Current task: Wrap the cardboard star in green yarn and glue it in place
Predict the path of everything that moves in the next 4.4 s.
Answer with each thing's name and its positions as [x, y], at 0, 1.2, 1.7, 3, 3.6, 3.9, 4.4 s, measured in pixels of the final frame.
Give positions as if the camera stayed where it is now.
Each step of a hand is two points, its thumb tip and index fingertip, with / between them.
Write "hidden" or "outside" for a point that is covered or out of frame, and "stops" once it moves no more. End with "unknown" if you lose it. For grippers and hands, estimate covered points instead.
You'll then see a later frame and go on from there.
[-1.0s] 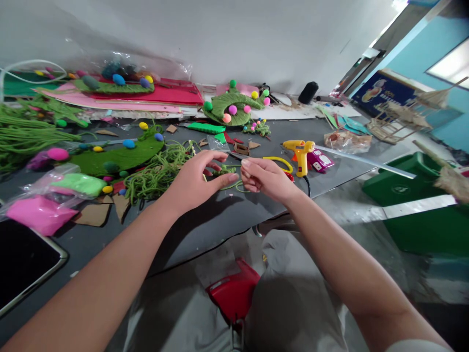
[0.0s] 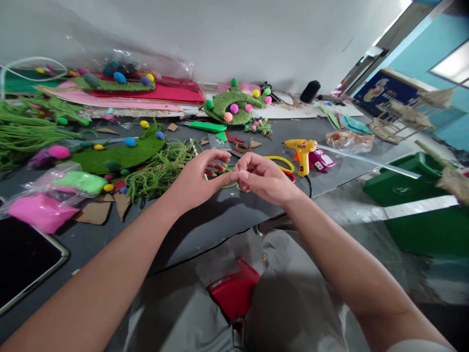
small green yarn-wrapped star: [223, 171] [238, 186] [242, 185] [227, 173] [227, 172] [232, 166] [236, 165]
loose green yarn strand: [234, 186] [246, 185] [248, 184] [246, 185] [249, 183] stops
left hand: [241, 177]/[232, 159] [240, 189]/[245, 177] [243, 192]/[246, 183] [217, 166]/[223, 157] [223, 178]/[225, 159] [227, 174]/[233, 153] [231, 173]/[240, 155]
right hand: [239, 174]/[244, 175] [252, 166]/[259, 184] [255, 176]/[263, 183] [267, 178]/[267, 178] [266, 175]/[264, 169] [244, 170]/[242, 164] [254, 153]/[256, 162]

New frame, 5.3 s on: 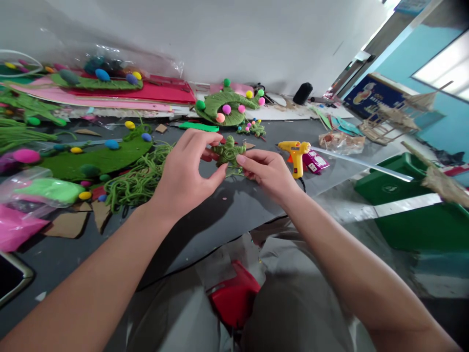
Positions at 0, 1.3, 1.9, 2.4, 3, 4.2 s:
small green yarn-wrapped star: [229, 154] [210, 134] [221, 136] [220, 147] hidden [240, 129]
loose green yarn strand: [237, 174] [231, 187] stops
left hand: [223, 164]/[225, 143] [211, 149]/[198, 128] [222, 152]/[208, 134] [226, 159]/[212, 143] [233, 183]/[239, 174] [238, 196]/[234, 185]
right hand: [235, 158]/[237, 162] [243, 179]/[243, 183] [242, 163]/[239, 154] [227, 153]/[233, 148] [259, 134]/[266, 135] [213, 151]/[213, 132]

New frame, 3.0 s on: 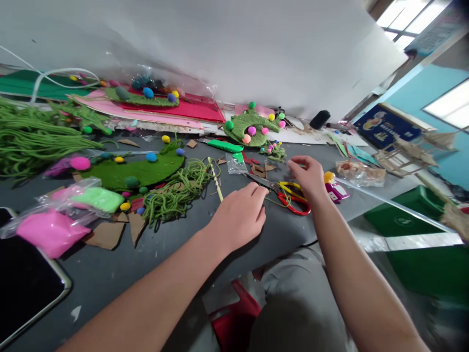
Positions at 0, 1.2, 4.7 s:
large curved cardboard scrap: [136, 227] [136, 227] [218, 27]
left hand: [261, 207]/[268, 198] [262, 219]/[257, 207] unknown
right hand: [286, 159]/[291, 160] [246, 174]/[247, 155] [216, 96]/[214, 97]

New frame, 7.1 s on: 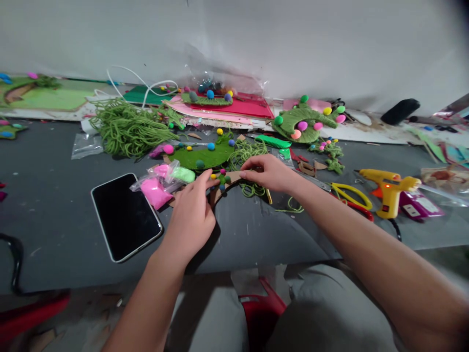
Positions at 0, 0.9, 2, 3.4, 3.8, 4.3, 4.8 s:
tangled small bundle of green yarn: [247, 156] [252, 157] [256, 152] [250, 142] [244, 143] stops
large curved cardboard scrap: [231, 179] [242, 177] stops
left hand: [205, 201]/[213, 172] [210, 209]/[224, 180] [219, 200]/[221, 178] [218, 198]/[219, 181] [218, 198]/[218, 181] [219, 198]/[218, 181] [219, 196]/[216, 177]
right hand: [240, 174]/[241, 176] [270, 173]/[261, 171] [282, 153]/[272, 152] [261, 155]/[251, 142] [273, 142]/[276, 134] [289, 140]/[292, 133] [287, 155]/[288, 147]

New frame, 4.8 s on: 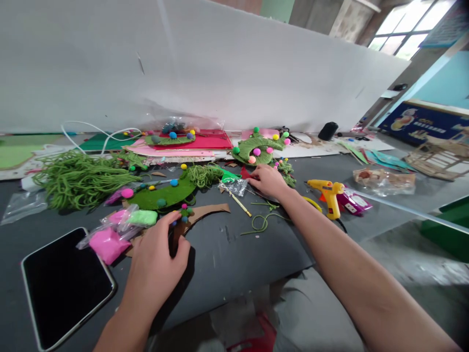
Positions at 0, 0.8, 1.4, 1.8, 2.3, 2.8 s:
small curved cardboard scrap: hidden [214, 221] [203, 225] [200, 226] [201, 225] [207, 223]
left hand: [183, 233]/[180, 213] [173, 238]/[174, 211] [185, 239]/[182, 215] [185, 238]/[183, 217] [184, 230]/[184, 216] [185, 229]/[182, 214]
right hand: [248, 179]/[249, 172] [226, 213]/[228, 219] [215, 219]/[215, 221] [207, 229]/[213, 226] [210, 226]/[211, 225] [226, 221]/[219, 219]

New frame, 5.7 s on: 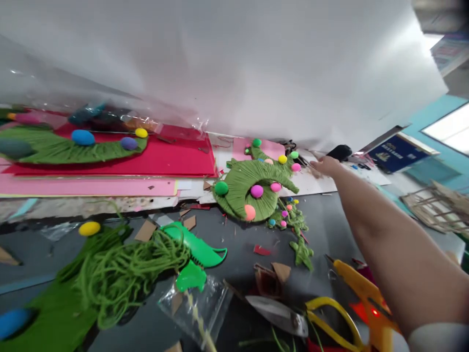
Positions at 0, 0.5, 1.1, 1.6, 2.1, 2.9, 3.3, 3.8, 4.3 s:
white paper cutout: [311, 160] [311, 161] [326, 126] outside outside hidden outside outside outside

